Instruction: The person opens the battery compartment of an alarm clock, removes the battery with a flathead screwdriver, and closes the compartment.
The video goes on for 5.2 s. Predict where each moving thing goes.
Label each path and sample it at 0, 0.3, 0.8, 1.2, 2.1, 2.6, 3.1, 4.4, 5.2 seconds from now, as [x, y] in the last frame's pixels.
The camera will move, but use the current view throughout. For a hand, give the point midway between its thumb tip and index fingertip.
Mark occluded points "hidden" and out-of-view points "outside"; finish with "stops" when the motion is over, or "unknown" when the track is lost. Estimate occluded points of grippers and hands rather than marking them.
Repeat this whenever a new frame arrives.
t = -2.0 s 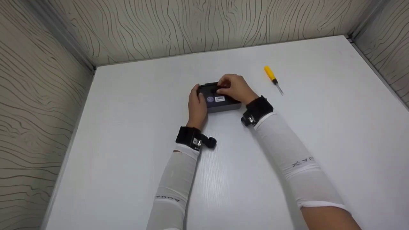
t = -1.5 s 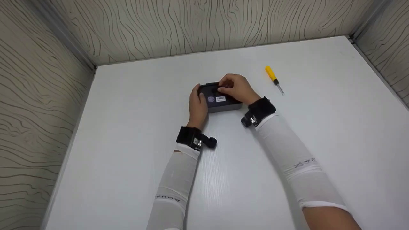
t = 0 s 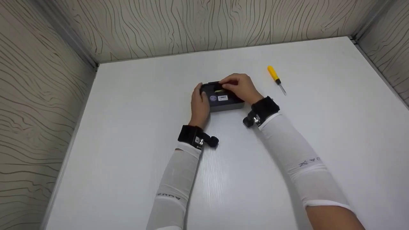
small black battery cover: [221, 86] [222, 85] [223, 84] [227, 81] [253, 73] [264, 69] [282, 68] [302, 78] [303, 82]
right hand: [226, 89] [227, 88] [229, 86] [233, 84] [259, 76] [272, 72] [289, 70] [310, 79] [310, 83]

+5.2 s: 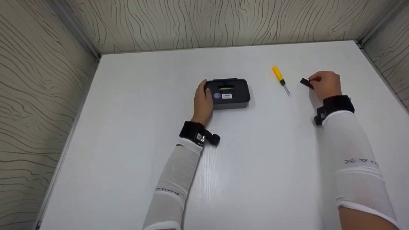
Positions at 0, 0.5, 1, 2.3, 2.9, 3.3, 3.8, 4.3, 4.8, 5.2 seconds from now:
right hand: [314, 85] [314, 86] [313, 87] [314, 86] [304, 78] [294, 72] [283, 72] [282, 74] stops

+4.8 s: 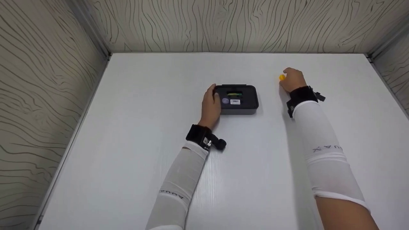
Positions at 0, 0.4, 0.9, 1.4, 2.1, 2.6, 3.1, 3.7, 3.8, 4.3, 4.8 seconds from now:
yellow-handled flathead screwdriver: [286, 86] [286, 86] [286, 87] [290, 84] [290, 79] [286, 78] [270, 76] [255, 80] [254, 80] [250, 81] hidden
right hand: [289, 82] [289, 84] [289, 84] [291, 82] [289, 64] [294, 60] [293, 59] [271, 68] [268, 69] [260, 73] [252, 75]

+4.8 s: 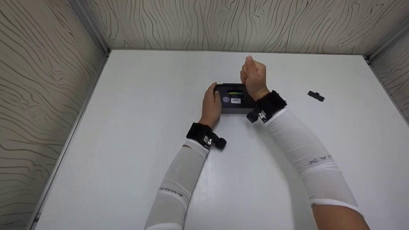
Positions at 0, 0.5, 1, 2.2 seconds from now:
right hand: [254, 74] [241, 78] [232, 80] [247, 75]

